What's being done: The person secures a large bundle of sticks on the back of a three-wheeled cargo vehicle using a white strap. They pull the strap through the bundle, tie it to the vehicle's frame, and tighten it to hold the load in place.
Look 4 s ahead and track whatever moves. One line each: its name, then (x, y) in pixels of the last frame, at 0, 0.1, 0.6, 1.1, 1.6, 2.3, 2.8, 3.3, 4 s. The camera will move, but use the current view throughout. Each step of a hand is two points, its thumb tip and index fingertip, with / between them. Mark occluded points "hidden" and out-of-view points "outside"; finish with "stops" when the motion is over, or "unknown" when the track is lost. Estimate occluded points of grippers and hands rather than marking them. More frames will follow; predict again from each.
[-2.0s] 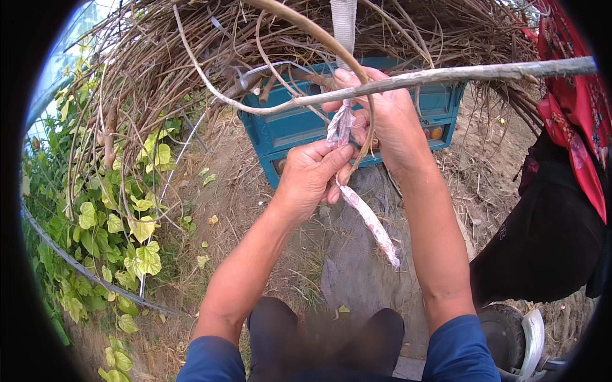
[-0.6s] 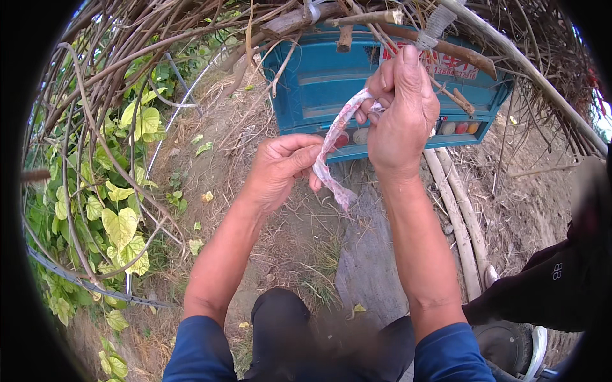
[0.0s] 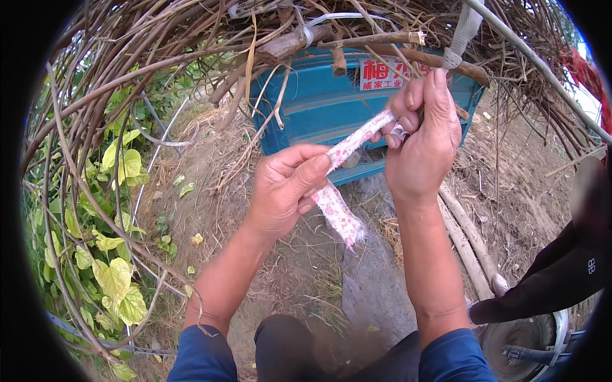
grey-white strap with pink-patterned end: (363, 136) (371, 141) (432, 157) (526, 138) (424, 61) (443, 47) (444, 60) (449, 60) (450, 37)
left hand: (321, 157)/(335, 155) (337, 161)/(344, 157) (397, 166)/(402, 160) (426, 69)/(429, 49) (418, 72)/(425, 56) (445, 63)/(437, 64) (435, 88)/(438, 78) (431, 90)/(434, 75) (447, 43)/(442, 15)
right hand: (451, 75)/(419, 105) (456, 82)/(427, 112) (495, 127)/(467, 126) (523, 149)/(504, 167) (424, 74)/(414, 97) (416, 105)/(403, 120) (444, 112)/(443, 136) (459, 47)/(467, 56) (424, 90)/(421, 110)

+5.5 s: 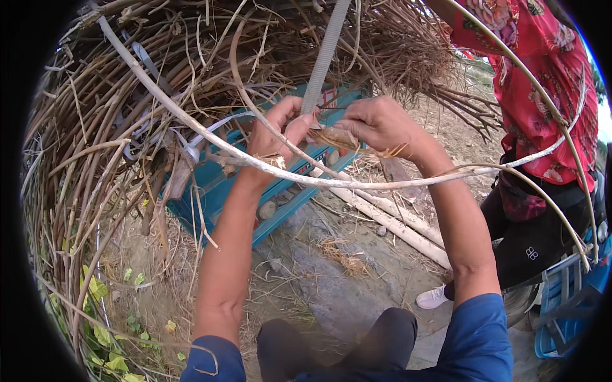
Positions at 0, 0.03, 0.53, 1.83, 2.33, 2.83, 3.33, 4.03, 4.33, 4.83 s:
grey-white strap with pink-patterned end: (311, 100) (315, 92) (333, 23) (313, 83) (312, 82) (316, 82) (317, 80) (316, 76) stops
left hand: (321, 126)/(315, 115) (320, 119)/(316, 110) (304, 94)/(307, 96) (297, 80)/(298, 84) (307, 117)/(308, 113) (311, 110)/(296, 97) (312, 132)/(292, 121) (309, 117)/(309, 115) (309, 107)/(306, 109) (307, 142)/(299, 149)
right hand: (341, 127)/(346, 123) (343, 118)/(350, 117) (278, 93)/(295, 96) (304, 97)/(312, 96) (307, 99)/(312, 96) (310, 98)/(317, 94) (308, 94)/(306, 98) (305, 94)/(305, 99) (305, 95)/(308, 99) (307, 89)/(305, 105)

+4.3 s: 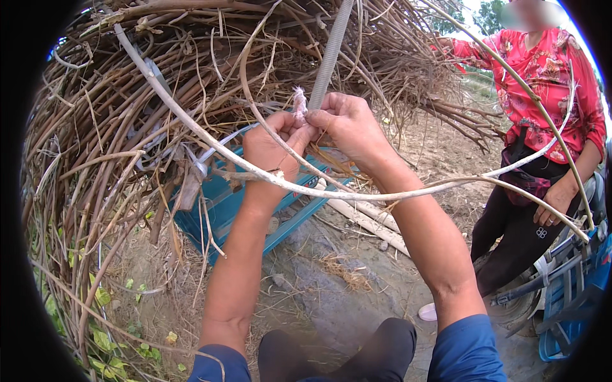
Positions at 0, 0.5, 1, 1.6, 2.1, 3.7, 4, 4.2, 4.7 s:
grey-white strap with pink-patterned end: (318, 95) (321, 92) (321, 93) (322, 98) (315, 98) hidden hidden (229, 42) (284, 56)
left hand: (311, 126)/(309, 128) (310, 159)/(303, 165) (314, 145)/(304, 163) (316, 162)/(302, 178) (315, 150)/(299, 166) unknown
right hand: (308, 115)/(310, 118) (309, 109)/(307, 124) (308, 111)/(307, 127) (302, 127)/(306, 133) (309, 127)/(315, 128) (420, 276)/(420, 278) (409, 294)/(409, 295) (393, 311)/(393, 314) (414, 361)/(412, 366)

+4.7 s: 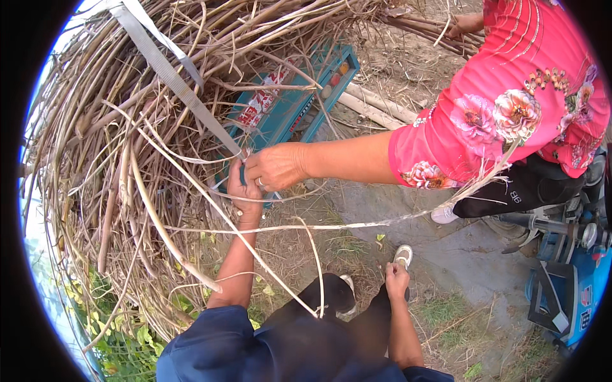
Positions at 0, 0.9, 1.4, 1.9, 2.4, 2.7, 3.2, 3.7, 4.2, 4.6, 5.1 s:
grey-white strap with pink-patterned end: (206, 117) (201, 108) (195, 101) (194, 97) hidden hidden hidden hidden hidden hidden hidden
left hand: (252, 165)/(244, 154) (241, 160)/(229, 154) (238, 152)/(234, 146) (234, 163)/(236, 158) (319, 280)/(316, 270) (331, 337)/(325, 330) (308, 345)/(306, 336) (334, 362)/(336, 361) outside/(359, 369) unknown
right hand: (388, 262)/(388, 265) (256, 175)/(258, 184) (252, 167)/(261, 158) (236, 148)/(253, 145) (194, 88)/(204, 25) (160, 69)/(145, 13) (279, 55)/(286, 25) (438, 342)/(447, 335) (444, 354)/(450, 350) (454, 355)/(458, 351) (439, 376)/(441, 377)

